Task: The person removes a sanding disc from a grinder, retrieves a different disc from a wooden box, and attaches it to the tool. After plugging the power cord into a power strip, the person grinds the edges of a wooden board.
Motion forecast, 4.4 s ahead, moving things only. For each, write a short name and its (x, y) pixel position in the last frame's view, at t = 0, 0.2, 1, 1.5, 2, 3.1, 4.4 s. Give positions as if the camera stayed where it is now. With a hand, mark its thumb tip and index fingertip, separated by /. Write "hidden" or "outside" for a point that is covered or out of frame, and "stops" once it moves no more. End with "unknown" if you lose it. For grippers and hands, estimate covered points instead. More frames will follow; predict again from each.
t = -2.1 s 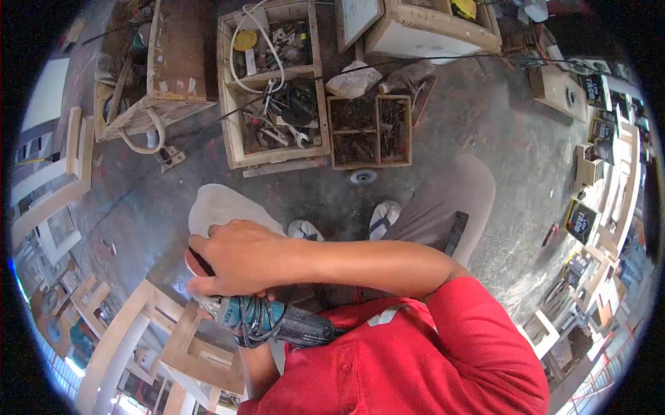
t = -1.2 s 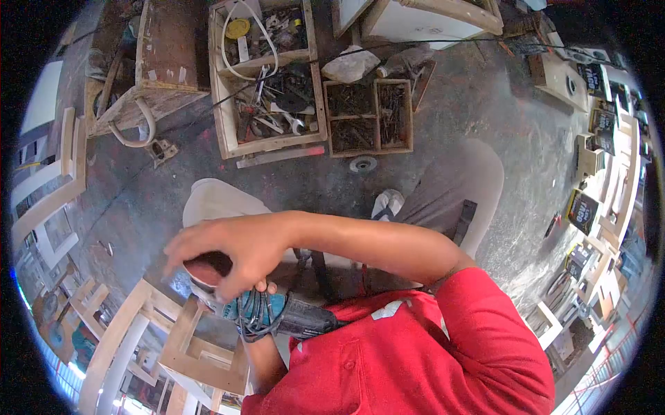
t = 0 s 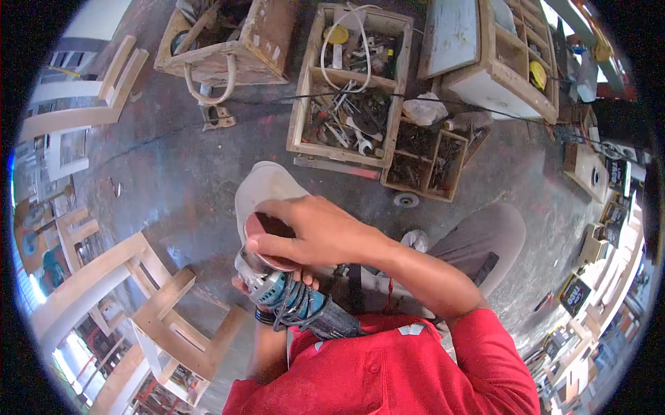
teal angle grinder with black cord: (292, 301) (293, 298) (294, 296) (298, 296) (297, 295) (301, 293) (288, 286)
reddish-brown sanding disc with black backing: (272, 239) (269, 236) (276, 233) (283, 234) (282, 232) (285, 233) (262, 226)
left hand: (248, 274)/(286, 271) (243, 271)/(290, 265) (232, 271)/(290, 258) (234, 272)/(291, 262) (231, 268)/(289, 264) (237, 270)/(296, 244) (229, 264)/(292, 249)
right hand: (265, 269)/(258, 222) (271, 279)/(248, 227) (283, 258)/(260, 199) (279, 278)/(250, 200) (282, 275)/(265, 199) (298, 268)/(255, 200) (264, 256)/(247, 197)

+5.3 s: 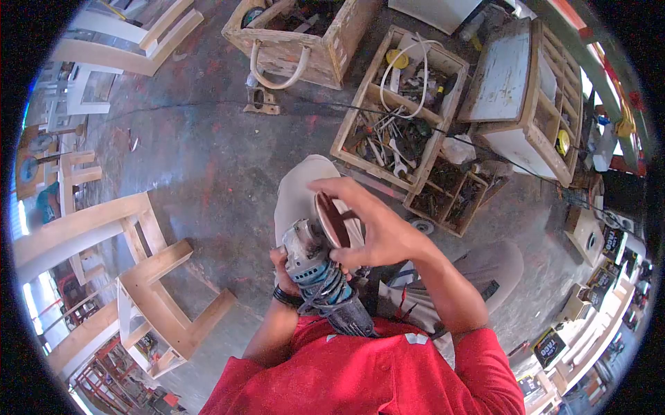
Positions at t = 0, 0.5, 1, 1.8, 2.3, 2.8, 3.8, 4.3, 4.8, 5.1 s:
teal angle grinder with black cord: (323, 283) (321, 283) (322, 283) (318, 279) (317, 280) (317, 279) (319, 286) (320, 289) (304, 295) (300, 308)
reddish-brown sanding disc with black backing: (331, 221) (327, 223) (327, 218) (325, 218) (321, 215) (322, 218) (322, 222) (339, 219) (409, 151) (412, 141)
left hand: (268, 251)/(331, 243) (264, 248)/(329, 239) (268, 250)/(330, 243) (271, 246)/(328, 243) (270, 247)/(325, 241) (267, 249)/(324, 243) (257, 256)/(325, 248) (256, 258)/(319, 248) (253, 277)/(298, 262) (263, 281)/(285, 279)
right hand: (330, 258)/(318, 184) (325, 253)/(318, 183) (329, 255)/(314, 184) (322, 246)/(316, 185) (322, 248)/(311, 184) (317, 223)/(323, 181) (326, 256)/(322, 182) (328, 226)/(328, 182) (391, 150)/(412, 144) (426, 110)/(434, 110)

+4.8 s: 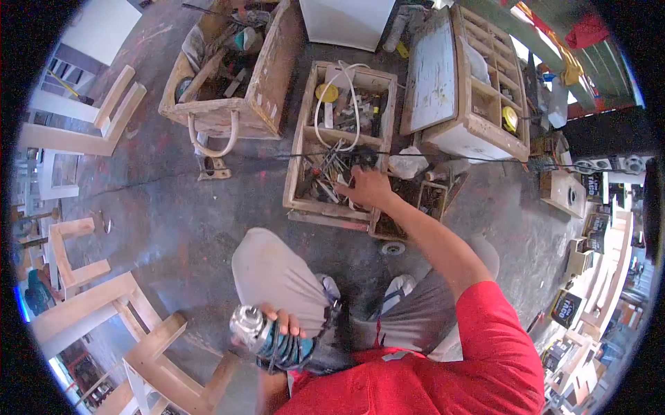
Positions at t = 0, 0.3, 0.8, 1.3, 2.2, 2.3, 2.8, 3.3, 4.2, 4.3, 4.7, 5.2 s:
teal angle grinder with black cord: (285, 345) (284, 358) hidden hidden hidden hidden (309, 313) (314, 308) (313, 301) stops
small metal flange nut: hidden hidden hidden hidden hidden (362, 97) (379, 205) (305, 259) (291, 264) (291, 264) (297, 253) (291, 261)
left hand: (236, 339)/(271, 318) (246, 340)/(264, 335) unknown
right hand: (337, 188)/(357, 175) (361, 138)/(370, 134) (355, 101)/(355, 96) (352, 93)/(356, 92) (356, 98)/(360, 93) (358, 96)/(364, 90) (390, 205)/(379, 189) (313, 255)/(305, 248) (297, 272)/(289, 250) (297, 272)/(289, 251) (305, 264)/(295, 244) (294, 271)/(294, 254)

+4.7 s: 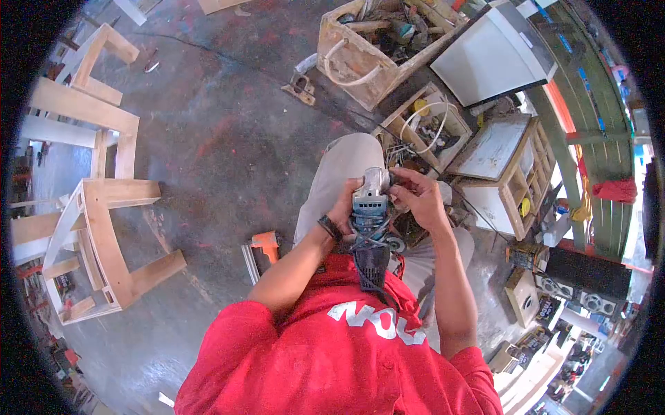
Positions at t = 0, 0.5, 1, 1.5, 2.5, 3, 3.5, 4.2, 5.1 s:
teal angle grinder with black cord: (371, 224) (368, 226) (364, 231) (356, 250) (377, 227) (377, 224) stops
reddish-brown sanding disc with black backing: (412, 170) (412, 170) (412, 170) (412, 169) (415, 186) (410, 181) stops
small metal flange nut: (391, 179) (389, 180) (385, 185) (357, 206) (395, 185) (397, 182) (397, 178) hidden hidden
left hand: (357, 176)/(387, 191) (354, 178)/(386, 193) (343, 179)/(385, 195) (324, 211)/(367, 222) (357, 178)/(393, 192) (361, 175)/(392, 192) (362, 173)/(394, 188) (367, 174)/(395, 189) (367, 175)/(393, 188)
right hand: (393, 190)/(392, 173) (390, 187)/(390, 178) (391, 190)/(390, 177) (416, 186)/(417, 177) (428, 205)/(433, 202) (420, 204)/(427, 193) (412, 204)/(421, 191) (423, 191)/(419, 176) (422, 182)/(418, 176)

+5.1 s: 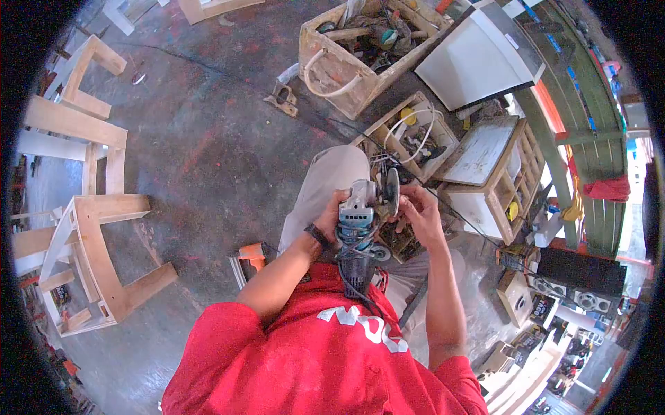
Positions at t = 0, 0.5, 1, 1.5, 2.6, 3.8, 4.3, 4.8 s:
teal angle grinder with black cord: (356, 236) (356, 235) (356, 235) (356, 238) (359, 240) (384, 306) (390, 305) (384, 314)
reddish-brown sanding disc with black backing: (392, 192) (391, 191) (391, 193) (391, 195) (395, 199) (431, 295) (462, 295) (445, 304)
left hand: (345, 190)/(372, 202) (343, 189)/(373, 204) (343, 189)/(373, 205) (342, 190)/(376, 205) (346, 193)/(378, 205) (351, 289)/(395, 268) (353, 295)/(398, 260) (352, 295)/(390, 240)
right hand: (399, 197)/(396, 190) (400, 193)/(396, 190) (402, 186)/(395, 192) (412, 186)/(402, 192) (393, 206)/(402, 174) (407, 334)/(426, 273) (436, 347)/(463, 267) (440, 330)/(436, 286)

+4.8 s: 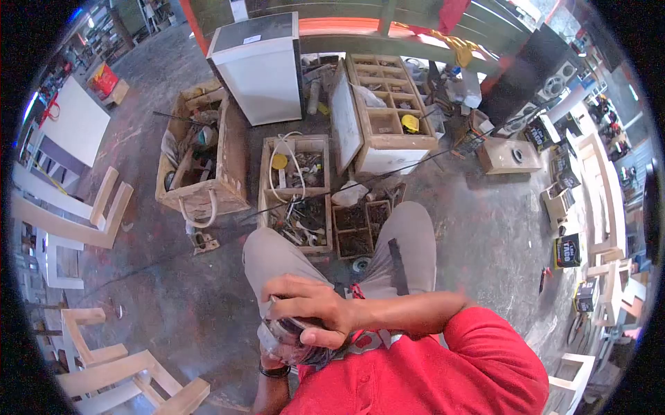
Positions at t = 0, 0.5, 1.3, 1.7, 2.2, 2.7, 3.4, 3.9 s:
teal angle grinder with black cord: (299, 344) (310, 338) (608, 131) hidden hidden hidden hidden hidden
reddish-brown sanding disc with black backing: (295, 319) (304, 307) (544, 39) hidden hidden hidden hidden hidden
right hand: (307, 339)/(273, 315) (302, 324)/(274, 289) unknown

